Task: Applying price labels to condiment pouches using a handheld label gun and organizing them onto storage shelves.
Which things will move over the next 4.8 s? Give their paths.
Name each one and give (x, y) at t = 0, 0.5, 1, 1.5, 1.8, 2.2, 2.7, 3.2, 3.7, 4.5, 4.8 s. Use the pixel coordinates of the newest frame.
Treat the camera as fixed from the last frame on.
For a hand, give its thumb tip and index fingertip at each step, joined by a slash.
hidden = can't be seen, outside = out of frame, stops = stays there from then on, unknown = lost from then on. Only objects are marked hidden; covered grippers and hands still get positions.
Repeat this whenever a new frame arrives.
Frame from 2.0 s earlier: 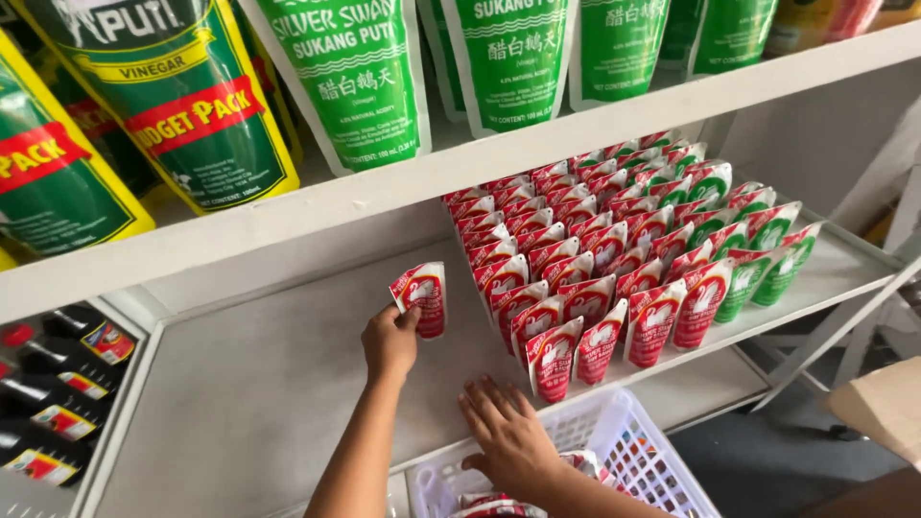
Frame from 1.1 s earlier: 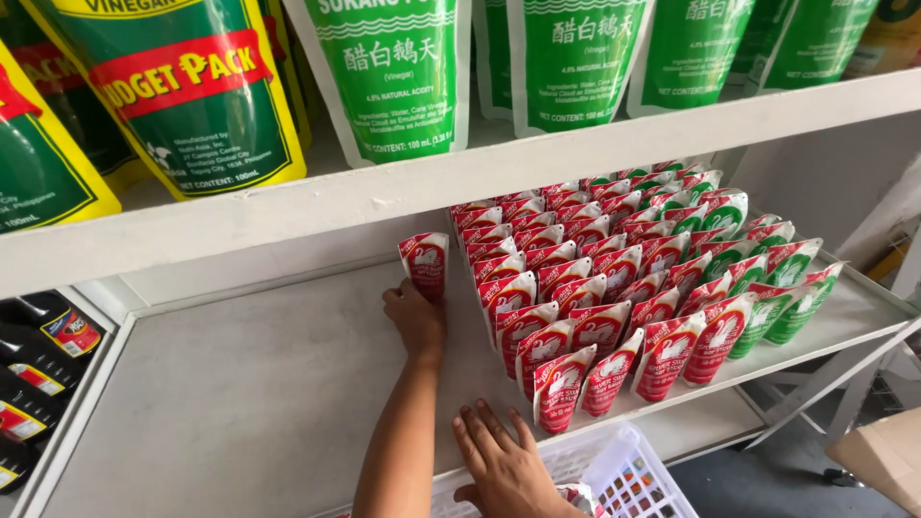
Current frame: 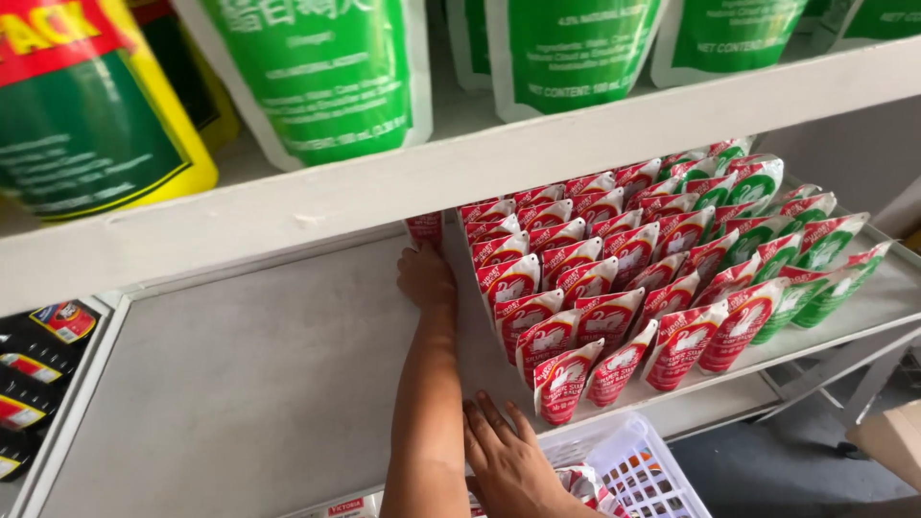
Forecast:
red soy sauce pouch: hidden hidden hidden hidden hidden hidden hidden hidden (456, 513) outside outside
left hand: (433, 247)/(429, 253) (439, 254)/(437, 249) (431, 278)/(433, 258) outside outside outside outside outside outside outside outside
right hand: (469, 481)/(466, 416) (465, 483)/(463, 418) (463, 491)/(458, 419) (472, 500)/(459, 443) outside outside outside/(543, 499) (551, 494)/(543, 481) outside (611, 514)/outside (583, 507)/(549, 512)

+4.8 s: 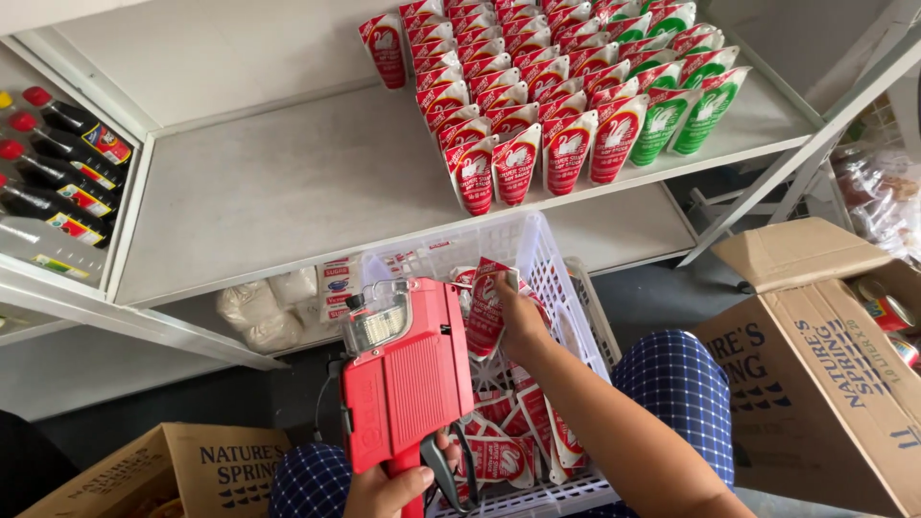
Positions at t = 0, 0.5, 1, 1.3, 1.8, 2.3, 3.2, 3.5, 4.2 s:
red handheld label gun: (406, 377) (427, 370) (438, 364) (439, 360) (457, 354) (464, 379) (478, 402) (478, 413) (478, 413)
red soy sauce pouch: (486, 309) (472, 295) (478, 288) (485, 286) (490, 279) (489, 278) (488, 307) (481, 324) (464, 323)
left hand: (424, 472)/(427, 408) (448, 459)/(442, 398) (464, 436)/(460, 395) (471, 431)/(459, 390) (479, 432)/(476, 388) (473, 463)/(480, 412) (487, 461)/(463, 406) (460, 366)/(429, 334) (449, 297)/(451, 300)
right hand: (502, 274)/(482, 284) (493, 283)/(451, 292) (502, 282)/(451, 291) (509, 280)/(455, 282) (514, 281)/(465, 288) (526, 269)/(477, 263) (523, 263)/(484, 259) (505, 276)/(468, 288) (483, 320)/(453, 305)

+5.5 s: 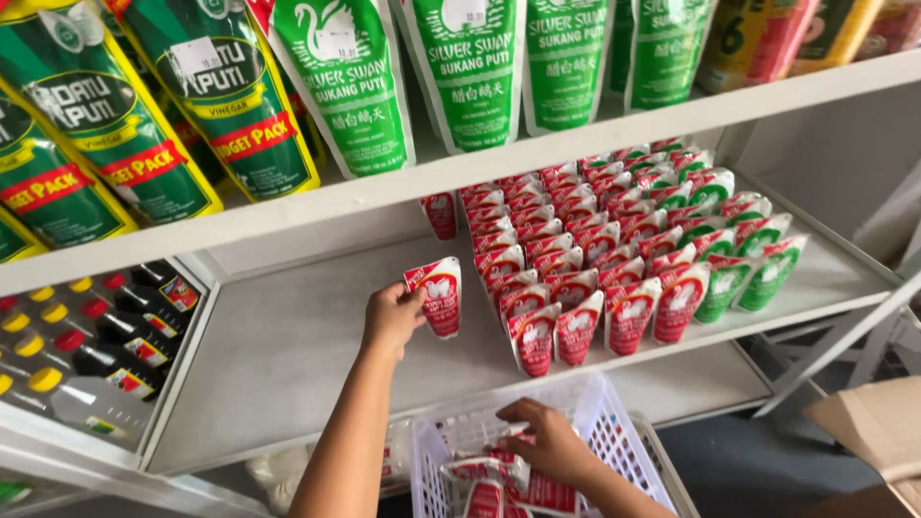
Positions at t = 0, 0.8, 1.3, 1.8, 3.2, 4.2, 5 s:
red soy sauce pouch: (437, 298) (435, 223) (435, 226) (441, 221) stops
red soy sauce pouch: hidden hidden hidden hidden hidden (453, 465) (486, 470)
left hand: (422, 288)/(428, 291) (444, 249)/(427, 241) (435, 241)/(431, 243) (442, 255)/(421, 250) outside outside outside

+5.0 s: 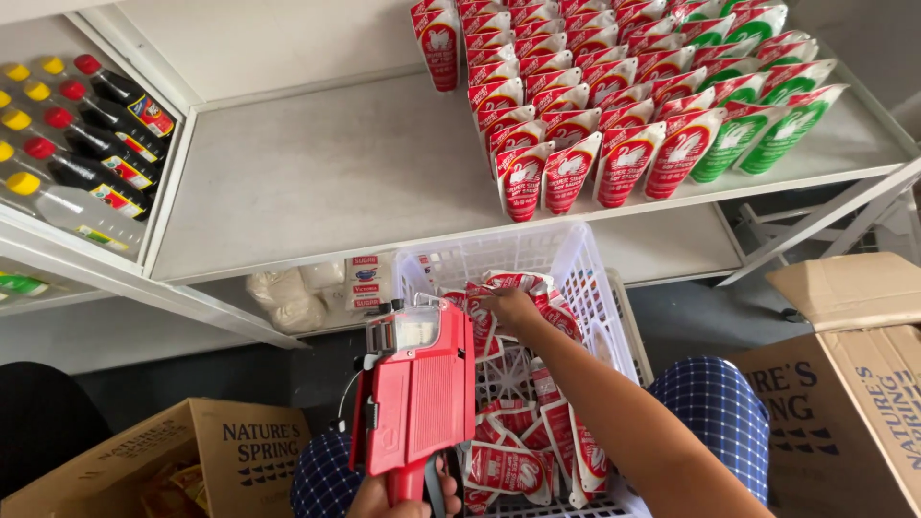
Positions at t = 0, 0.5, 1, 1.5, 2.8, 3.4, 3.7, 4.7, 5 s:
red handheld label gun: (417, 390) (444, 368) (457, 360) (463, 364) (485, 385) (508, 398) stops
red soy sauce pouch: (479, 319) (497, 313) (500, 302) (506, 292) (521, 287) (518, 317) (501, 344) (494, 307) (442, 184)
left hand: (423, 501)/(430, 437) (471, 476)/(471, 432) (491, 455)/(487, 426) (499, 452)/(488, 408) (494, 451)/(479, 439) (497, 405)/(474, 391) (518, 338)/(490, 315) (506, 329)/(499, 322) (455, 200)/(448, 195)
right hand: (484, 301)/(480, 304) (517, 297)/(499, 301) (513, 296)/(495, 299) (520, 293)/(502, 295) (560, 265)/(542, 269) (541, 276)/(529, 286) (512, 302)/(501, 313) (536, 282)/(516, 271) (494, 264)/(491, 252)

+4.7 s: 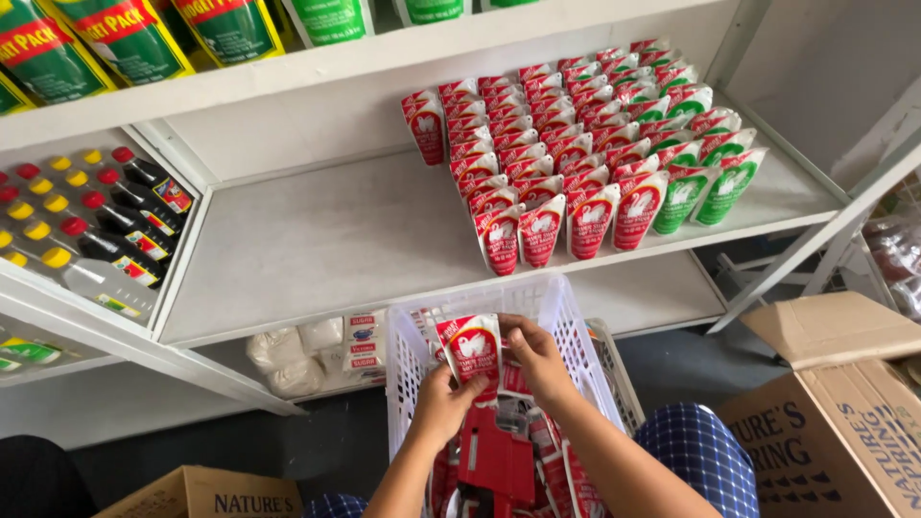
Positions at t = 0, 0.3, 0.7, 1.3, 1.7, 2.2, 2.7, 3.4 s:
red handheld label gun: (498, 460) (498, 460) hidden hidden hidden hidden (483, 456) (463, 452)
red soy sauce pouch: (473, 355) (419, 238) (415, 167) (422, 159) (424, 157) (415, 157) stops
left hand: (486, 377)/(480, 370) (435, 257)/(429, 253) (428, 186)/(423, 181) (434, 182)/(421, 169) (434, 181)/(421, 178) (412, 217)/(394, 199) (489, 476)/(457, 471) (467, 499)/(458, 505)
right hand: (510, 329)/(492, 320) (472, 314)/(469, 303) (475, 308)/(475, 288) (481, 330)/(475, 314) (475, 333)/(472, 314) (465, 317)/(465, 297) (457, 328)/(460, 317) (462, 349)/(457, 337)

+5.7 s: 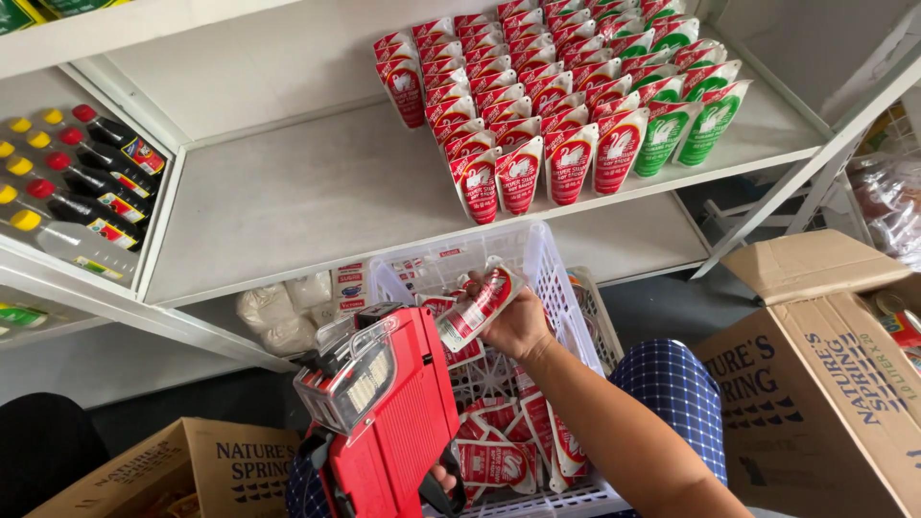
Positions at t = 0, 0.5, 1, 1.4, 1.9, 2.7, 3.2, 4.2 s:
red handheld label gun: hidden hidden (418, 408) (431, 390) (438, 375) (453, 361) (470, 389) (478, 374)
red soy sauce pouch: (479, 307) (464, 306) (466, 321) (465, 305) (471, 300) (479, 294) (470, 295) (505, 300)
right hand: (502, 278)/(472, 269) (464, 307)/(472, 307) (478, 308)/(472, 306) (484, 296)/(471, 299) (489, 292)/(473, 295) (495, 293)/(481, 298) (502, 281)/(490, 285) (515, 265)/(520, 259)

